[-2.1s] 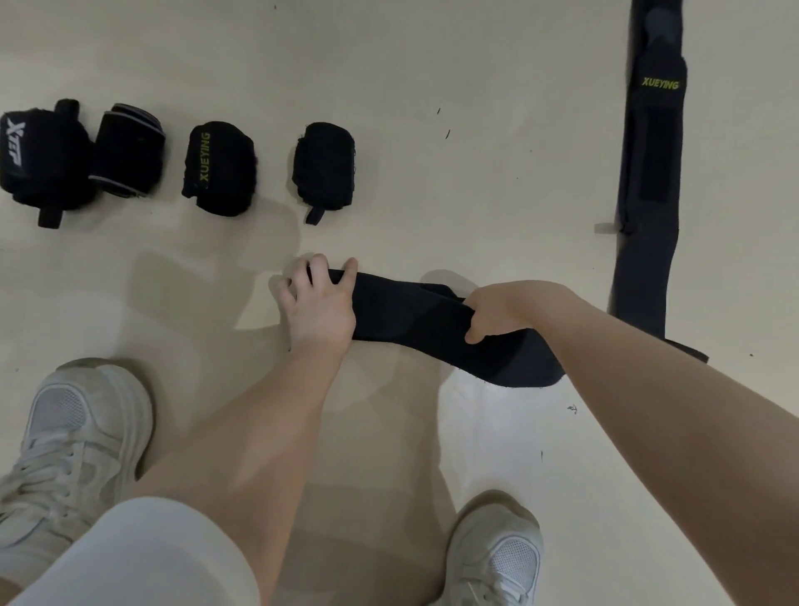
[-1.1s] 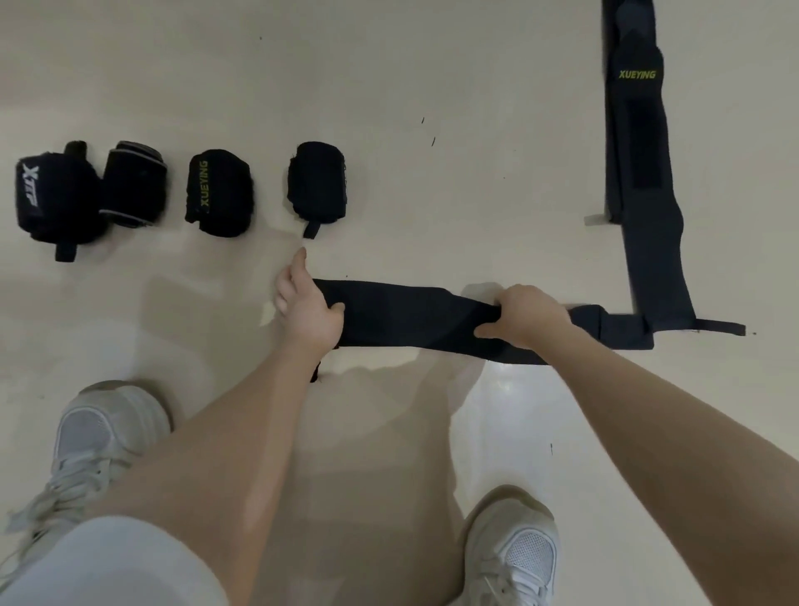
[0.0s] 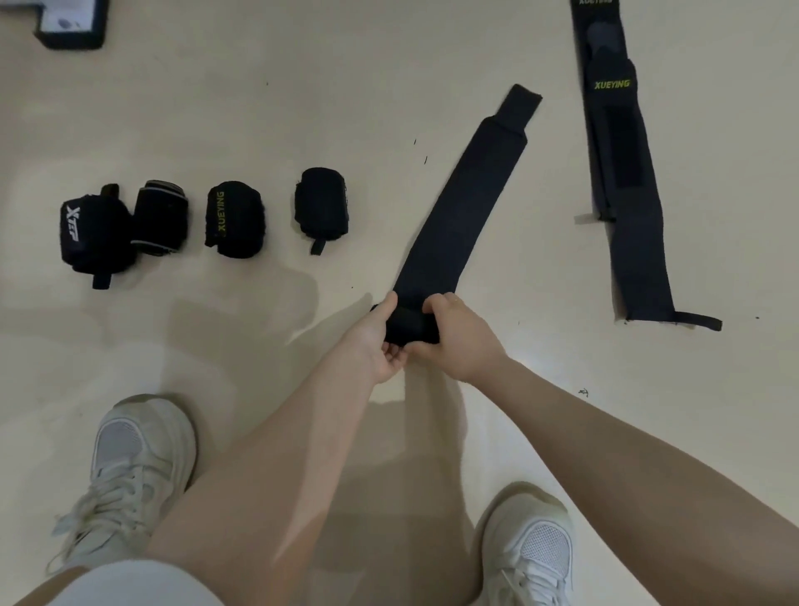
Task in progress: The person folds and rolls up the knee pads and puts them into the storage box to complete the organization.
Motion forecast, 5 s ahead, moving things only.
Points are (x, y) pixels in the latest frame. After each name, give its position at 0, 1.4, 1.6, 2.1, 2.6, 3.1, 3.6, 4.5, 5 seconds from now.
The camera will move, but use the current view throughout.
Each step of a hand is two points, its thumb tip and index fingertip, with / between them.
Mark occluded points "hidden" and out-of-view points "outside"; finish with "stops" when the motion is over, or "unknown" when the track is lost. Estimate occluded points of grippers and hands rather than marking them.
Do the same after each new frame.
black wrap with grey lettering: (447, 237) (480, 287) (484, 292) (492, 292) (467, 282) (468, 271) (469, 257) (472, 240) (448, 240)
left hand: (403, 294)/(406, 319) (485, 310)/(471, 293) (473, 301)/(469, 305) (484, 300)/(479, 300) (464, 268)/(460, 259) (463, 257)/(440, 255) (451, 236)/(450, 266) (459, 250)/(454, 242) (452, 211)/(412, 248)
right hand: (407, 344)/(425, 319) (486, 312)/(485, 329) (498, 285)/(473, 292) (492, 277)/(475, 296) (494, 267)/(469, 276) (529, 241)/(503, 229) (439, 274)/(446, 252) (506, 222)/(496, 202) (476, 215)/(444, 220)

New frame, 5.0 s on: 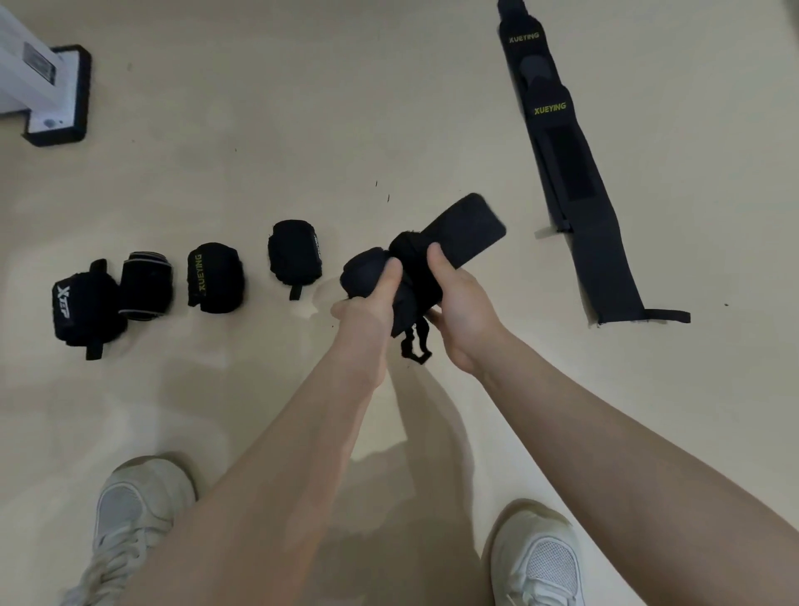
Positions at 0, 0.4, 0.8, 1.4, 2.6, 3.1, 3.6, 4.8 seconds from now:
black wrap with grey lettering: (406, 275) (417, 281) (397, 278) (402, 252) (377, 259) (346, 235) stops
stacked pair of black XUEYING wraps: (571, 162) (571, 162) (571, 162) (571, 162) (571, 162) (571, 162) (571, 162) (523, 193)
left hand: (403, 249)/(379, 284) (428, 287)/(425, 269) (419, 280)/(407, 258) (404, 224)/(430, 230) (326, 252)/(321, 238) (303, 259)/(257, 245) (306, 260)/(266, 235) (453, 259)/(450, 241)
right hand: (427, 249)/(399, 257) (458, 256)/(427, 260) (473, 250)/(457, 249) (420, 230)/(411, 233) (356, 270)/(390, 237) (319, 242)/(375, 209) (416, 250)/(440, 227) (498, 309)/(494, 294)

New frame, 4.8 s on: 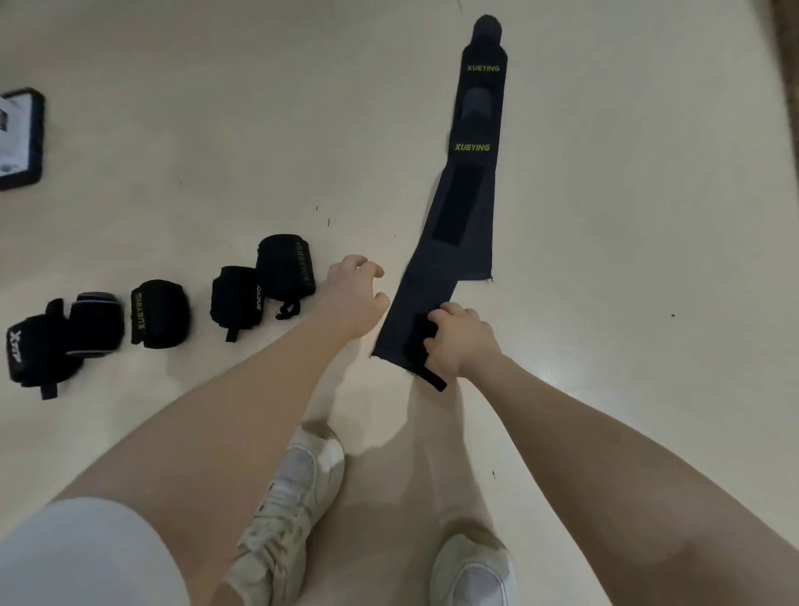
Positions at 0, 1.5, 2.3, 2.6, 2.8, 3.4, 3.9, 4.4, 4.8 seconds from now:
stacked pair of black XUEYING wraps: (457, 212) (465, 209) (472, 235) (479, 252) (477, 242) (462, 214) (456, 200) (457, 210) (428, 176)
left hand: (376, 289)/(377, 269) (444, 235)/(442, 246) (474, 250)/(466, 236) (459, 238)/(481, 196) (455, 236)/(465, 191) (440, 227)/(453, 150) (436, 225)/(456, 155) (440, 223)/(449, 151) (409, 181)/(407, 148)
right hand: (428, 335)/(430, 318) (465, 248)/(474, 235) (486, 244)/(502, 248) (517, 174)/(543, 164) (486, 162)/(484, 146) (474, 64)/(467, 73) (472, 110)/(460, 116) (463, 264)/(462, 243) (450, 182)/(440, 176)

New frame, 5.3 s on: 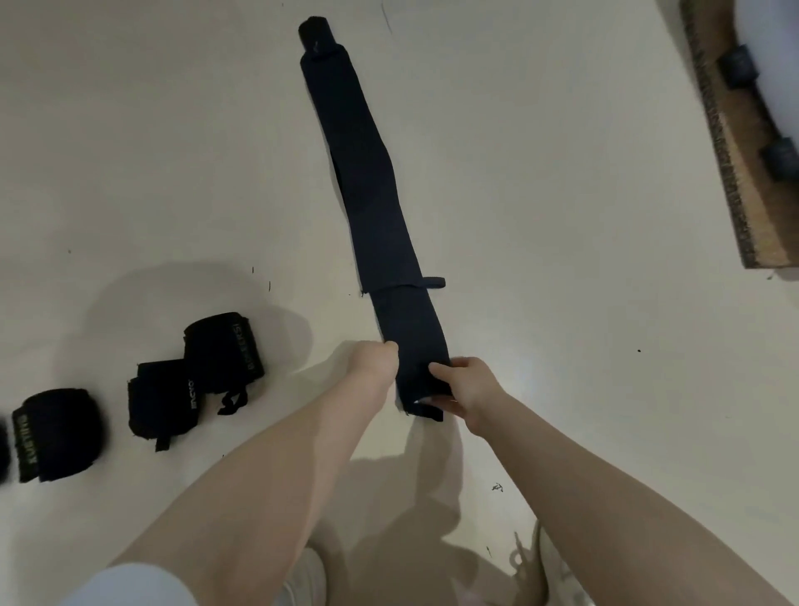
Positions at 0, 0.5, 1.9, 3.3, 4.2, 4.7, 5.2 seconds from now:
stacked pair of black XUEYING wraps: (378, 225) (371, 223) (370, 238) (383, 256) (377, 244) (374, 241) (375, 232)
left hand: (393, 347)/(402, 355) (401, 358)/(408, 355) (391, 372)/(404, 371) (401, 391)/(402, 374) unknown
right hand: (430, 367)/(433, 368) (433, 371)/(424, 362) (414, 370)/(424, 374) (430, 378)/(438, 382) (442, 383)/(433, 374) (434, 355)/(425, 358) (410, 339)/(423, 344)

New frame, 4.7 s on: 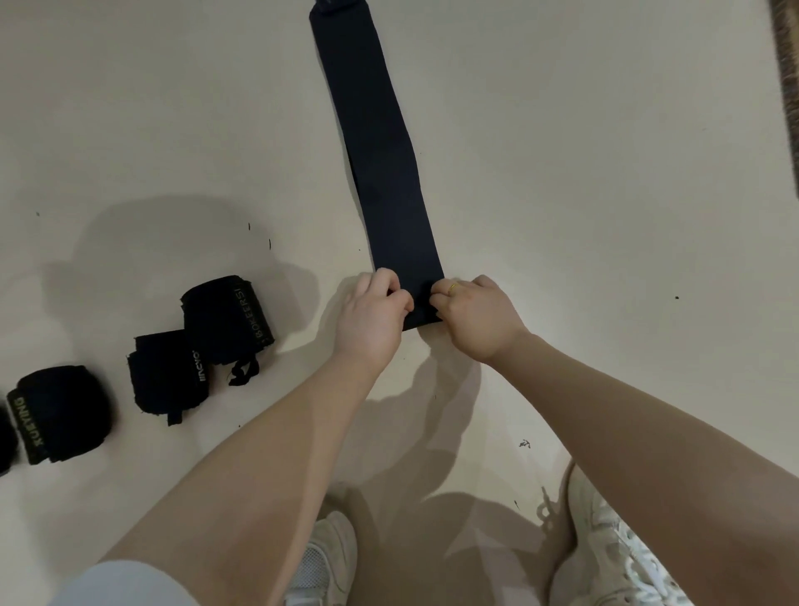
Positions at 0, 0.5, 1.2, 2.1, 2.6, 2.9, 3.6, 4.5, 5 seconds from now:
stacked pair of black XUEYING wraps: (385, 187) (386, 176) (393, 201) (383, 199) (417, 221) (421, 223) (424, 345) (413, 362) (413, 359)
left hand: (399, 299)/(403, 297) (389, 283)/(394, 275) (399, 331)/(396, 305) (387, 312)/(382, 289) (405, 311)/(396, 290) (404, 300)/(398, 288) (323, 329)/(297, 316) (343, 328)/(307, 309) (342, 328)/(306, 312)
right hand: (456, 313)/(446, 316) (429, 297)/(444, 302) (412, 322)/(412, 320) (413, 307)/(408, 284) (425, 302)/(437, 296) (415, 306)/(425, 299) (349, 359)/(340, 360) (416, 366)/(409, 360) (427, 387)/(429, 368)

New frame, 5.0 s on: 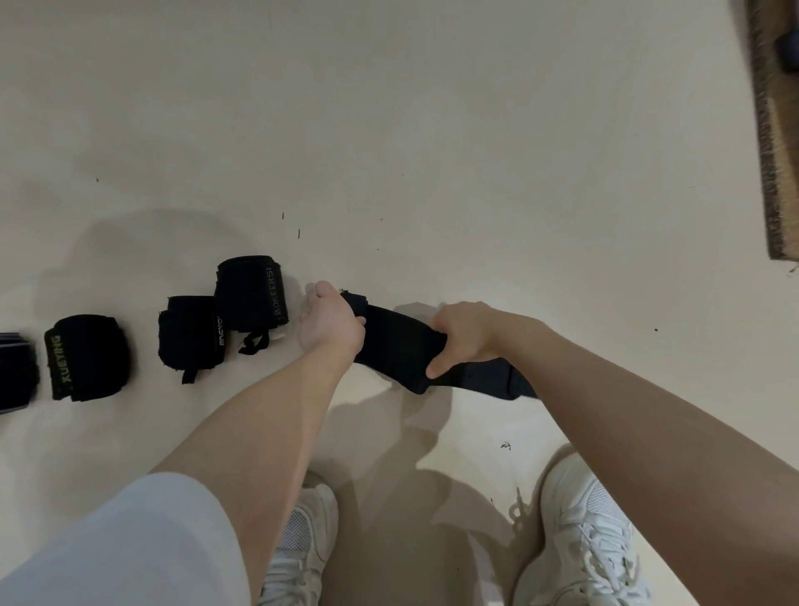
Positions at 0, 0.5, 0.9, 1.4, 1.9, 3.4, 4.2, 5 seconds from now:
stacked pair of black XUEYING wraps: (415, 350) (417, 344) (422, 349) (427, 330) (444, 330) (406, 147) (453, 134) (450, 124)
left hand: (353, 316)/(323, 297) (353, 314)/(319, 296) (355, 312)/(318, 294) (356, 312)/(317, 301) (361, 312)/(324, 305) (397, 82)/(346, 47) (441, 39)/(424, 28) (449, 137)/(398, 70)
right hand: (425, 373)/(429, 356) (433, 361)/(436, 347) (455, 372)/(451, 360) (484, 332)/(494, 318) (407, 372)/(392, 330) (440, 83)/(417, 70) (503, 97)/outside (460, 86)/(466, 19)

